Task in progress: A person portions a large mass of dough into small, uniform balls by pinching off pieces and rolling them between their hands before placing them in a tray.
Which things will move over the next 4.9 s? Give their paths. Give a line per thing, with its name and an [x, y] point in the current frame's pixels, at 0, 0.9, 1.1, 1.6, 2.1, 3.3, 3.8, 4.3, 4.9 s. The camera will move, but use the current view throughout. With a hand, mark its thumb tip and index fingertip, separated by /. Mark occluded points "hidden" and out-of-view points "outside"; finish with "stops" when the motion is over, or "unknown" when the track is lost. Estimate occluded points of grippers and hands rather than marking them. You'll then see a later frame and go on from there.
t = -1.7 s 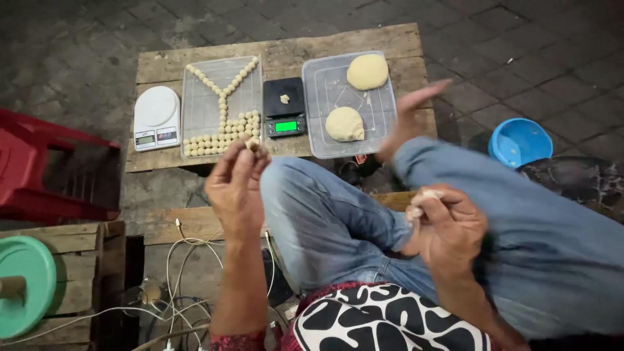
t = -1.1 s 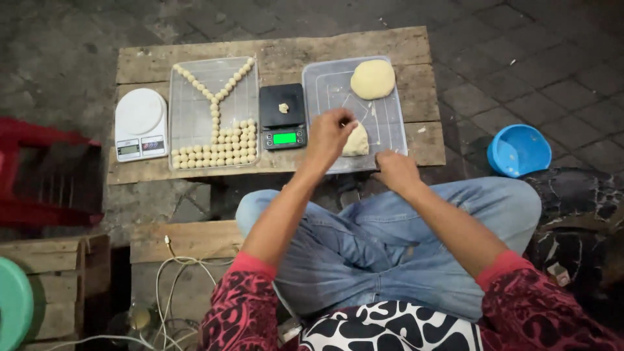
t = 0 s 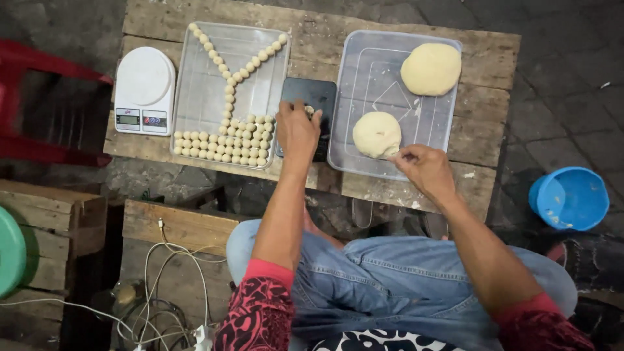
small dough ball: [309, 110] [360, 114] [388, 126] [396, 124] [394, 131] [394, 129] [398, 131] [395, 129] hidden
left hand: [319, 115]/[302, 105] [358, 131]/[352, 112] [385, 147]/[382, 134] [391, 144]/[386, 136] [383, 137]/[384, 134] [392, 143]/[391, 133] [382, 136]/[386, 146] [390, 142]/[385, 138] [391, 163]/[409, 165]
right hand: [395, 161]/[397, 158] [389, 145]/[392, 130] [390, 145]/[393, 134] [393, 144]/[396, 132] [395, 153]/[398, 143] [393, 150]/[399, 140] [395, 147]/[402, 138] [393, 148]/[396, 137] [406, 157]/[404, 118]

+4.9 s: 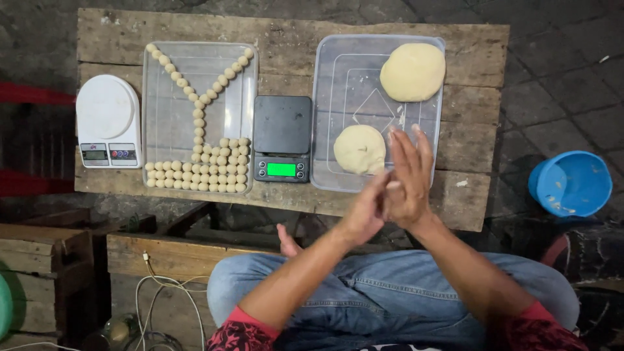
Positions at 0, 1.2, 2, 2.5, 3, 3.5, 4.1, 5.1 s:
left hand: [381, 174]/[402, 173] [352, 145]/[385, 130] [344, 150]/[372, 137] [368, 174]/[387, 160] [394, 211]/[404, 208] [359, 166]/[373, 154] [380, 206]/[388, 186] [385, 208]/[379, 152]
right hand: [391, 184]/[388, 136] [357, 210]/[355, 165] [350, 212]/[347, 170] [350, 227]/[342, 187] [375, 203]/[377, 155] [357, 214]/[357, 164] [362, 213]/[359, 162] [352, 208]/[351, 158]

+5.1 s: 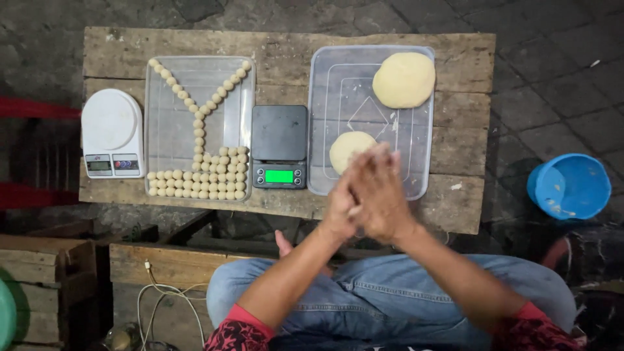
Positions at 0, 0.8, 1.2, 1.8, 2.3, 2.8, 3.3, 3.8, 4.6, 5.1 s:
small dough ball: hidden [202, 139] [206, 144] [213, 153] stops
small dough ball: hidden hidden hidden hidden [379, 158] [383, 160] [421, 144] [360, 146] [280, 137] [280, 137]
left hand: [380, 208]/[373, 154] [214, 138]/[213, 127] [213, 150]/[221, 140] [338, 164]/[334, 141] [367, 179]/[373, 148] [362, 168]/[369, 145] [361, 173]/[364, 146] [366, 152]/[358, 144] [329, 145]/[327, 129] [360, 162]/[372, 152]
right hand: [349, 210]/[347, 161] [376, 161]/[382, 128] [376, 161]/[379, 131] [372, 168]/[383, 143] [373, 165]/[377, 152] [385, 160]/[391, 149] [430, 144]/[437, 132] [422, 146]/[390, 127] [377, 169]/[384, 154] [384, 169]/[389, 160]

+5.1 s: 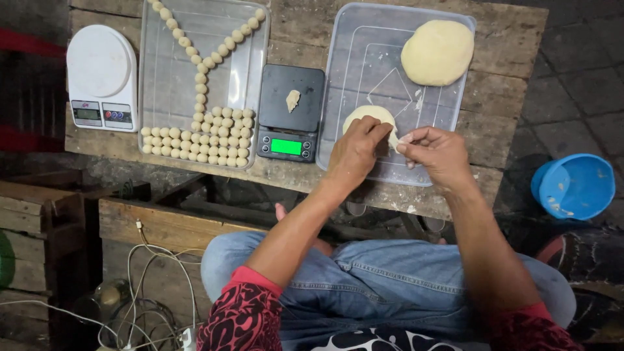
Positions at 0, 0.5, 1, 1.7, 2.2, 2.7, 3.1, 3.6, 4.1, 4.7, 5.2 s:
small dough ball: [293, 99] [293, 99] [293, 99] [293, 99] [293, 98] [388, 135] [388, 135] [390, 142] [389, 131] [385, 125] [400, 129]
tiny dough scrap: [394, 141] [389, 128] [297, 94] hidden hidden hidden hidden hidden hidden hidden hidden
left hand: [376, 137]/[390, 128] [394, 134]/[390, 121] [296, 101]/[291, 98] [279, 95]/[273, 86] [293, 105]/[286, 100] [380, 145]/[382, 131] [389, 146]/[390, 133] [395, 152]/[395, 135] [390, 141]/[387, 125] [381, 129]/[378, 117] [399, 132]/[394, 116]
right hand: [401, 148]/[406, 139] [434, 126]/[403, 121] [436, 121]/[417, 115] [429, 122]/[416, 119] [421, 124]/[414, 120] [396, 140]/[402, 124] [398, 137]/[404, 129] [402, 138]/[397, 131] [401, 135]/[405, 116] [390, 141]/[392, 131] [407, 133]/[416, 124]

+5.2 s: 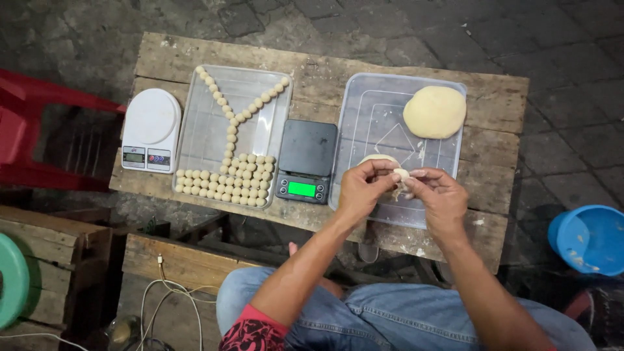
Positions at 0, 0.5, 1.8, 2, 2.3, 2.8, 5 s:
small dough ball: [401, 175] [399, 179] [411, 175] [399, 176] [402, 180] [409, 195] hidden
left hand: [400, 178]/[396, 165] [393, 176]/[393, 166] [402, 175]/[403, 172] [398, 178]/[395, 169] [399, 186]/[403, 162] [401, 181]/[407, 167] [453, 255]/[457, 263]
right hand: [408, 179]/[416, 173] [400, 189]/[410, 167] [407, 179]/[418, 173] [394, 186]/[400, 179] [404, 179]/[406, 170] [410, 188]/[414, 166] [462, 295]/[503, 234]

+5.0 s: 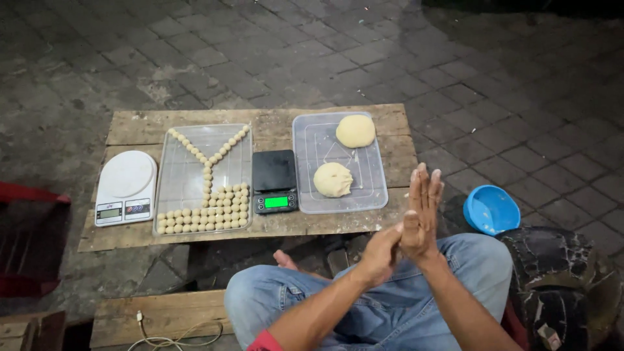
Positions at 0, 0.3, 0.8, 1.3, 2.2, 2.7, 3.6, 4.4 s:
left hand: [398, 229]/[403, 235] [389, 225]/[396, 220] [388, 228]/[392, 222] [385, 212]/[396, 212] [358, 195]/[372, 176] [357, 207]/[354, 196] [215, 203]/[223, 190] [231, 197]/[226, 181]
right hand: [405, 220]/[410, 177] [367, 240]/[371, 195] [382, 221]/[390, 183] [375, 227]/[380, 183] [371, 242]/[367, 204] [374, 233]/[388, 205] [347, 285]/[344, 261] [342, 283]/[339, 263]

